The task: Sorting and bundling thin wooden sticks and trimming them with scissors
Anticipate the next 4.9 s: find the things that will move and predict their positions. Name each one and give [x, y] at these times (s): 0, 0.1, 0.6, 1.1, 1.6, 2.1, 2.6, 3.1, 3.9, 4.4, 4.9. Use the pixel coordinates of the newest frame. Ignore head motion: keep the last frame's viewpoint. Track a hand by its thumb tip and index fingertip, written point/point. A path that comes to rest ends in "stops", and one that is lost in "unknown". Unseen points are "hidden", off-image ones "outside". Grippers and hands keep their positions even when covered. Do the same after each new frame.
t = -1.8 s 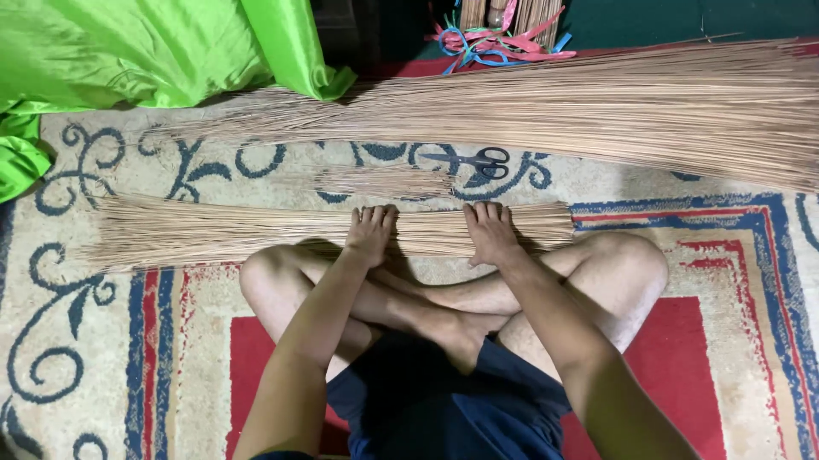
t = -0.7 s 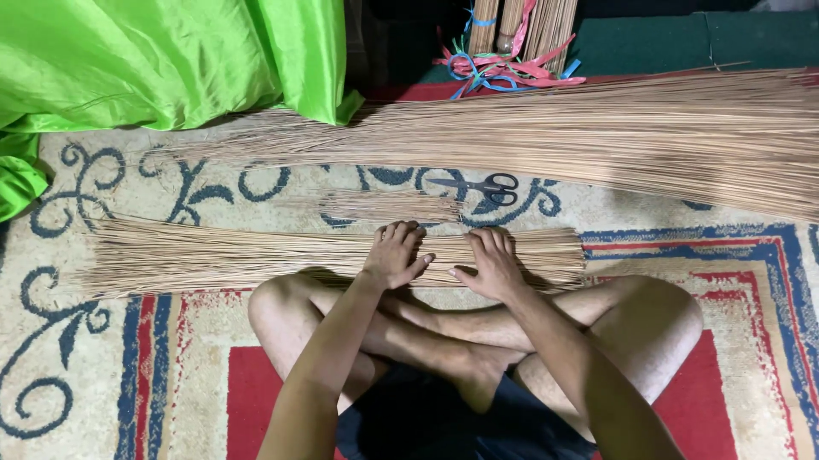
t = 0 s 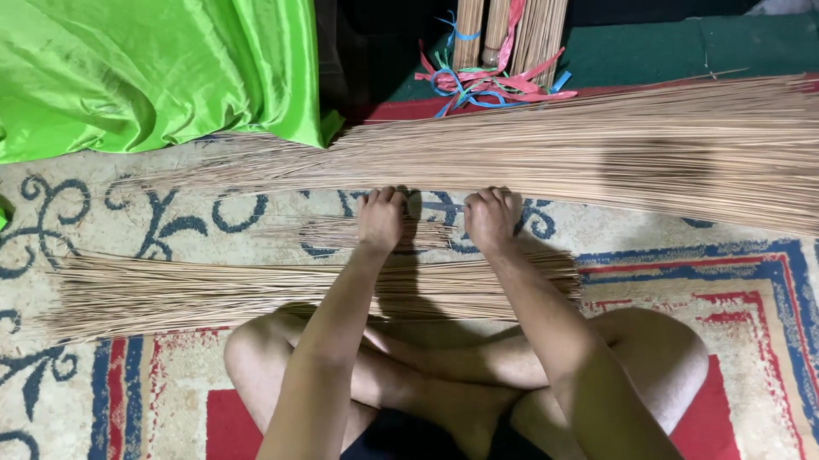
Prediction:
thin wooden stick: hidden hidden hidden [440, 193] [473, 248] [461, 267] [466, 260] [443, 274] [426, 282] [426, 280] hidden
left hand: [400, 208]/[401, 200] [400, 202]/[403, 193] [404, 185]/[406, 183] [413, 190]/[401, 179] [410, 264]/[414, 254] [436, 280]/[436, 279] [358, 265]/[357, 264] [429, 280]/[430, 279] [407, 285]/[403, 285] [407, 284]/[402, 283] [425, 294]/[422, 270]
right hand: [464, 211]/[465, 203] [461, 209]/[463, 199] [455, 206]/[457, 196] [460, 213]/[464, 201] [490, 251]/[487, 243] [462, 271]/[463, 266] [531, 264]/[535, 257] [480, 285]/[476, 273] [502, 284]/[503, 278] [503, 283]/[503, 280] [551, 255]/[589, 267]

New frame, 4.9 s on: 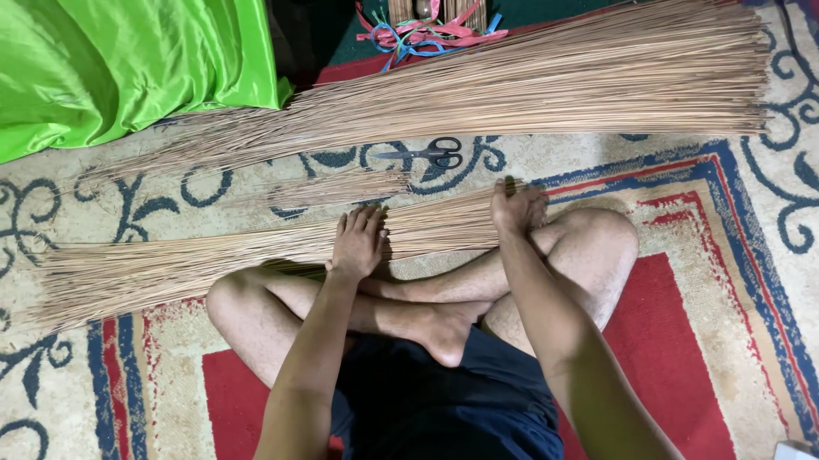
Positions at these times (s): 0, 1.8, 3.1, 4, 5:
long pale wooden stick: hidden hidden [391, 141] [392, 160] [401, 199]
left hand: [386, 232]/[381, 211] [383, 166]/[371, 157] [336, 140]/[337, 135] [361, 183]/[361, 172] [354, 211]/[355, 210]
right hand: [496, 179]/[534, 186] [408, 167]/[407, 139] [406, 159]/[409, 140] [404, 165]/[406, 153] [451, 196]/[451, 194]

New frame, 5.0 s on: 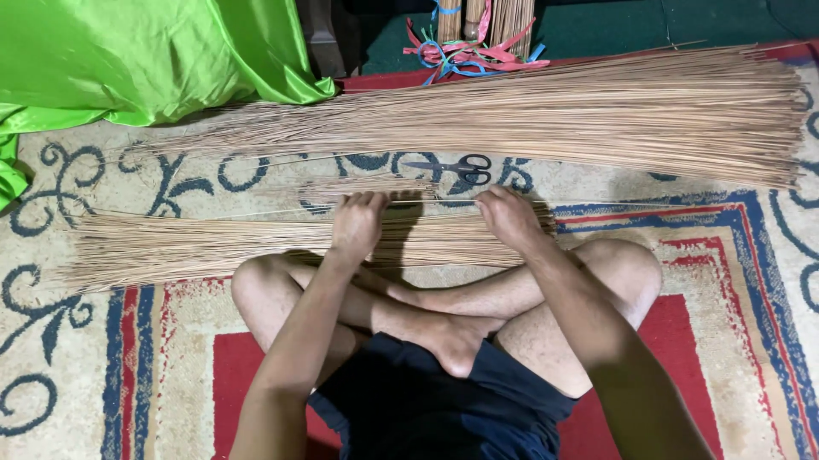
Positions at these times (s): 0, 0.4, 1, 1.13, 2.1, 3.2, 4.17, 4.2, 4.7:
long pale wooden stick: [429, 202] [400, 203] [349, 209] [350, 209] [356, 221] [338, 201] [323, 186] [325, 186] [328, 199]
left hand: [382, 208]/[384, 207] [385, 212]/[382, 209] [376, 214]/[371, 213] [385, 214]/[382, 211] [401, 224]/[401, 221] [389, 197]/[391, 196] [397, 187]/[396, 188] [398, 187]/[395, 189] [393, 195]/[389, 203]
right hand: [476, 206]/[477, 204] [477, 207]/[476, 205] [521, 209]/[518, 208] [535, 207]/[531, 205] [544, 228]/[539, 220] [549, 180]/[573, 170] [562, 181]/[574, 175] [561, 181]/[573, 175] [552, 183]/[569, 178]

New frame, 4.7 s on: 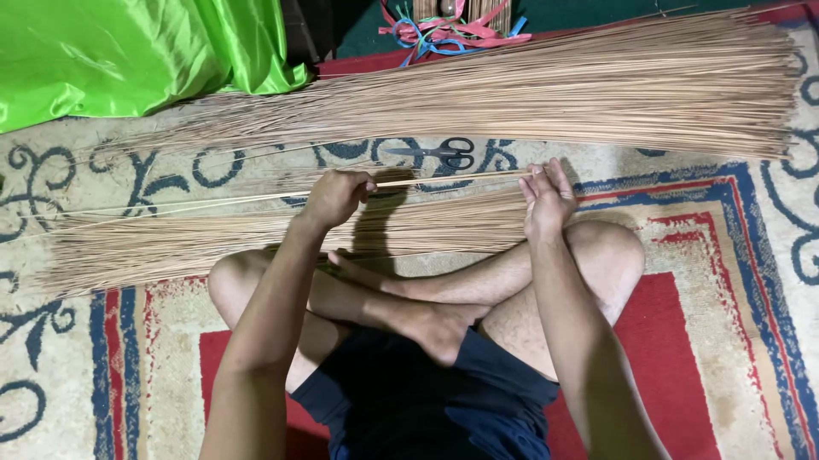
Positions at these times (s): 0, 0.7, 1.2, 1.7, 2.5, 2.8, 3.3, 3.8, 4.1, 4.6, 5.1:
long pale wooden stick: [305, 194] [307, 204] [353, 198] [410, 202] [509, 208] [535, 202] [537, 220] [540, 218] [535, 223] [484, 234] [466, 230]
left hand: [371, 187]/[368, 195] [410, 214]/[413, 215] [379, 212]/[383, 211] [381, 212]/[384, 211] [406, 220]/[407, 221] [372, 209]/[367, 212] [388, 218]/[391, 216] [365, 201]/[365, 186] [361, 201]/[364, 187] [372, 201]/[377, 188] [374, 199]/[367, 193]
right hand: [535, 167]/[554, 160] [445, 220]/[442, 220] [467, 208]/[462, 207] [478, 211]/[476, 207] [454, 217]/[448, 214] [501, 209]/[500, 210] [417, 222]/[414, 225] [420, 210]/[417, 213] [423, 210]/[419, 206] [461, 166]/[465, 154] [460, 181]/[467, 167]

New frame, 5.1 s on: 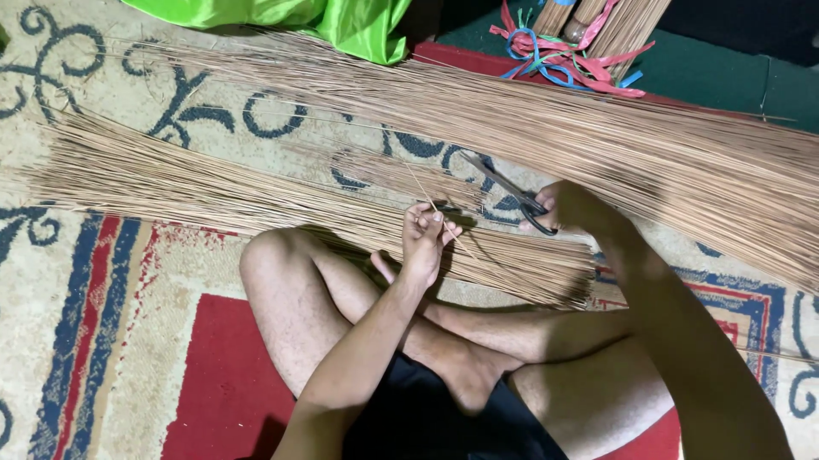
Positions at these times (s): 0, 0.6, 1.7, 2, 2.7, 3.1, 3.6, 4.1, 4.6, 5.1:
black-handled scissors: [520, 195] [499, 192] [481, 192] [481, 191] [479, 191] [478, 189] [479, 190] [479, 190] [473, 188] [516, 182]
long pale wooden stick: [525, 281] [509, 281] [505, 280] [504, 280] [504, 279] [503, 279] [504, 279] [505, 279] [513, 285] [563, 287]
right hand: [531, 227]/[539, 211] [510, 216]/[524, 209] [493, 211]/[510, 203] [494, 211]/[511, 203] [488, 213]/[511, 204] [487, 213]/[511, 203] [488, 213]/[511, 203] [491, 211]/[510, 203] [486, 209]/[504, 200] [532, 197]/[537, 183]

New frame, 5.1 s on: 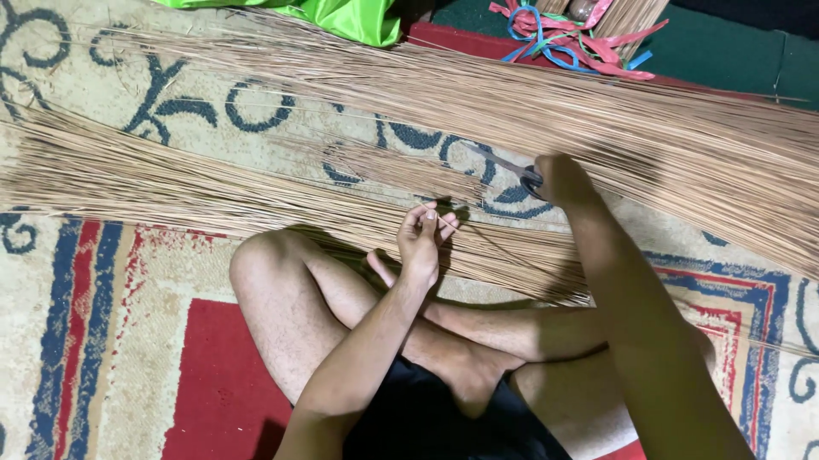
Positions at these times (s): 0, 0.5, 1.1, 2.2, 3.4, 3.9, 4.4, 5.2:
long pale wooden stick: [569, 285] [631, 292] [619, 274] [490, 242] [424, 226] [425, 227] [427, 229] hidden
left hand: [430, 211]/[434, 200] [417, 207]/[421, 200] [348, 173]/[326, 170] [463, 250]/[462, 241] [409, 236]/[407, 230] [405, 236]/[410, 228] [404, 238]/[411, 228] [380, 209]/[380, 191]
right hand: [535, 188]/[540, 172] [515, 197]/[517, 193] [527, 246]/[518, 247] [506, 258]/[499, 254] [514, 253]/[510, 248] stops

